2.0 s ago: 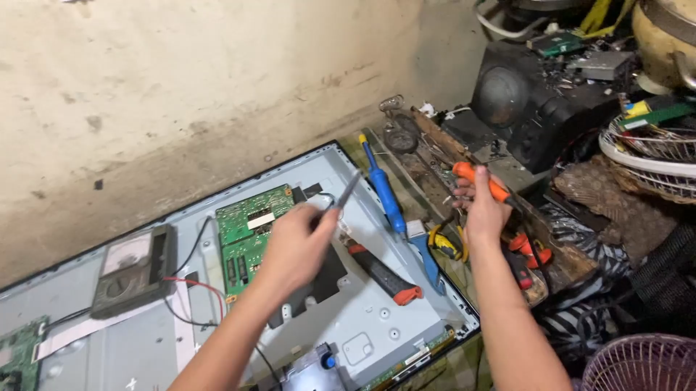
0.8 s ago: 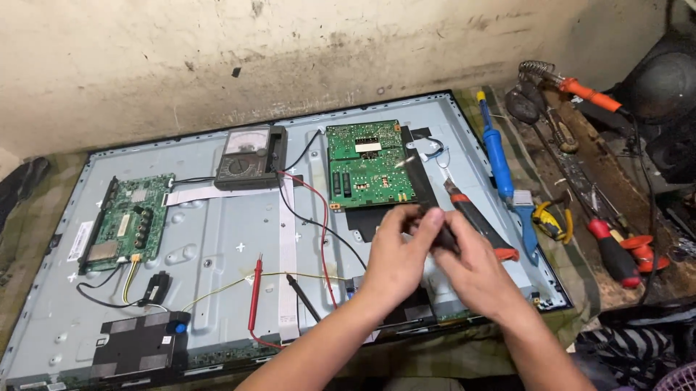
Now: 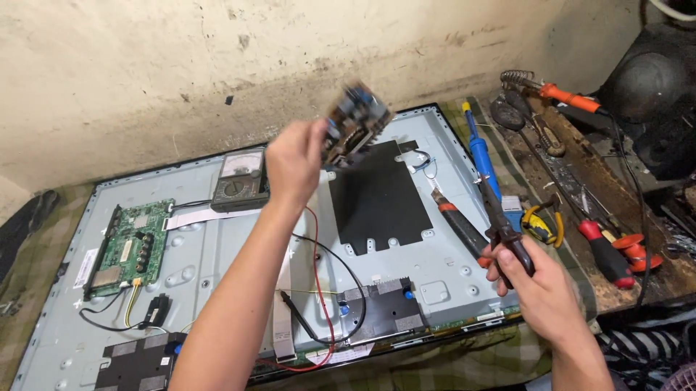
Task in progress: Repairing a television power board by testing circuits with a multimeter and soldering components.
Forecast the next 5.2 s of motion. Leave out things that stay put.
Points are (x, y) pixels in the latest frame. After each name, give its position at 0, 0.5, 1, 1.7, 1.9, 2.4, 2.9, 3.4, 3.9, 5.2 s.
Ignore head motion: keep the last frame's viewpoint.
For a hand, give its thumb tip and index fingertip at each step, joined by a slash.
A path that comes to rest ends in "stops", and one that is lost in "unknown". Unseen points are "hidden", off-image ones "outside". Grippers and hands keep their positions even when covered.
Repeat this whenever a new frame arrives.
dark-handled long-nose pliers: (502, 228) (439, 217) (403, 211) (418, 204) (425, 204) (387, 199) (385, 211) (391, 216) (398, 207) (386, 192)
orange and green power board: (355, 125) (386, 194) (373, 198) (388, 199) (388, 198) (378, 197) (375, 199) (379, 197) (371, 194) (370, 194)
left hand: (321, 125)/(318, 141) (333, 201)/(349, 206) (342, 213)/(341, 182) (361, 203)/(352, 185) (334, 182)/(327, 168) (330, 197)/(332, 192) (322, 193)/(323, 190) (322, 191)/(324, 187) (335, 191)/(333, 183) (331, 193)/(338, 182)
right hand: (501, 251)/(487, 255) (442, 237)/(447, 239) (409, 228)/(415, 226) (421, 220)/(426, 214) (431, 220)/(439, 218) (393, 212)/(407, 202) (410, 221)/(405, 217) (394, 234)/(409, 220) (407, 215)/(407, 233) (397, 209)/(404, 192)

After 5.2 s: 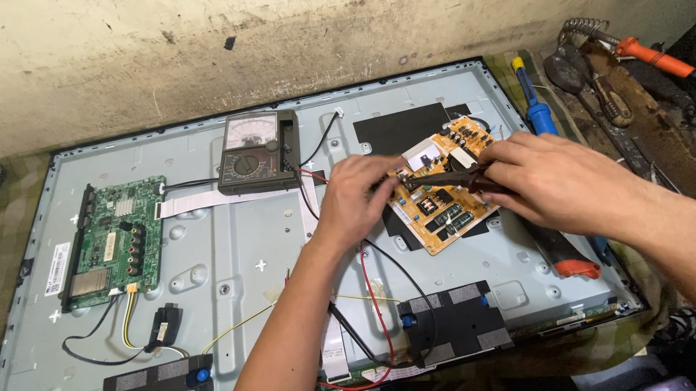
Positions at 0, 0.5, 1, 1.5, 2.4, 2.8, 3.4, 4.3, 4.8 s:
dark-handled long-nose pliers: (465, 179) (433, 166) hidden hidden hidden hidden hidden (562, 150) hidden
left hand: (396, 180)/(402, 164) (378, 179)/(374, 162) (392, 198)/(382, 172) (394, 201)/(381, 180) (391, 201)/(379, 179) (392, 201)/(381, 178) (396, 203)/(392, 184) (404, 202)/(398, 180) (397, 207)/(387, 178)
right hand: (484, 203)/(488, 179) (441, 172)/(461, 160) (427, 164)/(449, 161) (421, 162)/(446, 164) (419, 162)/(443, 167) (413, 171)/(436, 171) (416, 180)/(434, 179) (554, 156)/(576, 148) (506, 159)/(515, 147)

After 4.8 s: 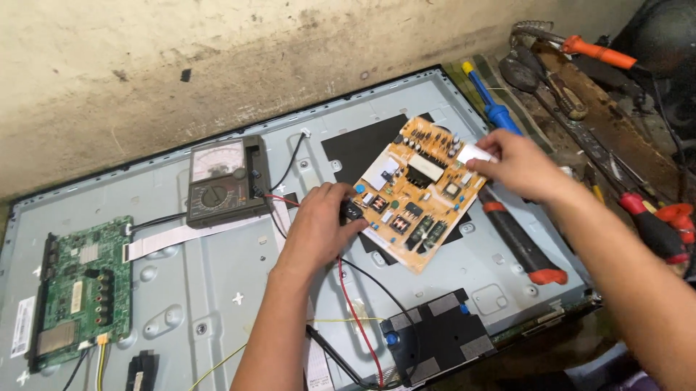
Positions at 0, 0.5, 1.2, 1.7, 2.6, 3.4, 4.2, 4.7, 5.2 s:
dark-handled long-nose pliers: hidden hidden (514, 181) (519, 187) (463, 198) (440, 153) (434, 155) (430, 156) (418, 157)
orange and green power board: (419, 191) (379, 144) (359, 162) (364, 187) (379, 190) (358, 173) (345, 174) (340, 171) (342, 167)
left hand: (367, 224)/(354, 196) (332, 182)/(328, 171) (349, 191)/(327, 191) (357, 204)/(327, 219) (365, 179)/(320, 149) (335, 180)/(303, 172) (369, 208)/(363, 205) (370, 215)/(360, 205) (376, 205)/(367, 196)
right hand: (468, 166)/(476, 153) (400, 82)/(396, 71) (471, 103)/(468, 93) (492, 167)/(523, 165) (456, 210)/(442, 211) (435, 161)/(427, 164) (335, 170)/(336, 167) (444, 170)/(441, 158) (465, 165)/(453, 156)

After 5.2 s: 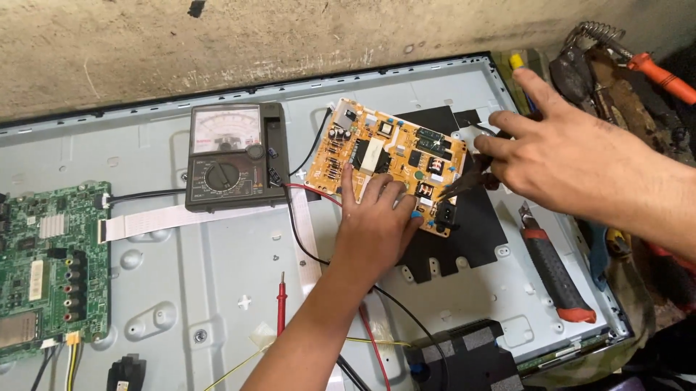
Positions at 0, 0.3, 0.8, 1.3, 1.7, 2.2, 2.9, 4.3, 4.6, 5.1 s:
dark-handled long-nose pliers: (480, 172) (478, 173) (487, 174) (508, 181) (520, 194) (508, 213) (489, 193) hidden hidden (496, 196)
orange and green power board: (386, 165) (386, 164) (386, 166) (394, 168) (397, 167) (394, 167) (388, 165) (407, 163) stops
left hand: (419, 216)/(410, 204) (420, 218)/(410, 205) (423, 219)/(412, 200) (442, 215)/(427, 208) (434, 210)/(426, 204) (435, 211)/(424, 209) (418, 215)/(421, 202) (441, 229)/(437, 216) (438, 229)/(441, 207) (445, 222)/(447, 205)
right hand: (533, 191)/(518, 176) (529, 178)/(513, 173) (537, 179)/(520, 169) (558, 184)/(550, 183) (537, 223)/(536, 210) (518, 234)/(547, 253) (498, 208)/(532, 207) (526, 175)/(534, 200) (513, 181)/(523, 204) (522, 201)/(564, 219)

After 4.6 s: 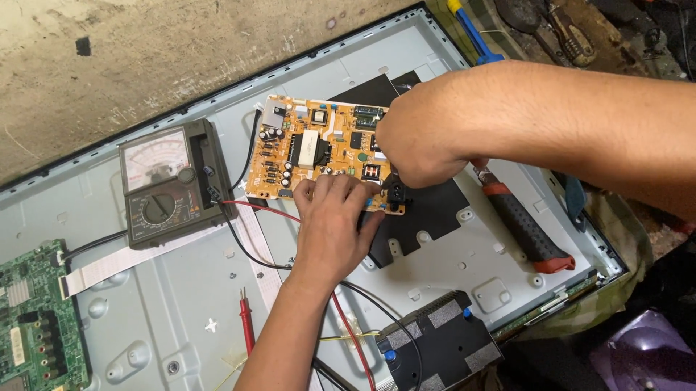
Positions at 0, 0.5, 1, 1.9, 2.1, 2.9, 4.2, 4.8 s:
dark-handled long-nose pliers: hidden (401, 173) (455, 106) (485, 105) stops
left hand: (380, 213)/(375, 190) (381, 205)/(380, 187) (371, 200)/(369, 174) (377, 195)/(373, 190) (375, 193)/(374, 189) (369, 190)/(362, 207) (374, 189)/(369, 202) (380, 194)/(379, 194)
right hand: (421, 151)/(440, 172) (430, 172)/(474, 181) (467, 124)/(467, 140) (410, 160)/(394, 150) (385, 177)/(375, 178) (392, 168)/(390, 166) (393, 180)/(385, 179) (395, 184)/(384, 181)

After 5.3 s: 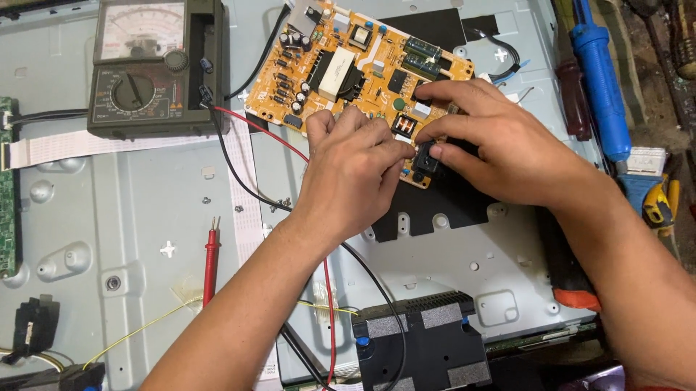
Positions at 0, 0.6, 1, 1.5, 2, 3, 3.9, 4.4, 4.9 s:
dark-handled long-nose pliers: (571, 84) (571, 84) (571, 84) (571, 84) (577, 89) (482, 191) (411, 175) (397, 173) (401, 174)
orange and green power board: (359, 89) (355, 87) (356, 86) (355, 85) (352, 88) (348, 87) (333, 88) (329, 93) (329, 92)
left hand: (397, 154)/(414, 153) (391, 159)/(412, 153) (391, 164)/(410, 154) (400, 183)/(409, 160) (396, 186)/(406, 162) (396, 181)/(408, 153) (387, 182)/(395, 162) (386, 178)/(395, 156) (389, 175)/(399, 154)
right hand: (435, 149)/(422, 139) (434, 155)/(417, 144) (435, 159)/(413, 145) (447, 162)/(415, 130) (589, 94)/(598, 88) (473, 230)/(520, 232) (435, 186)/(451, 223) (418, 203)/(428, 230) (426, 199)/(446, 224)

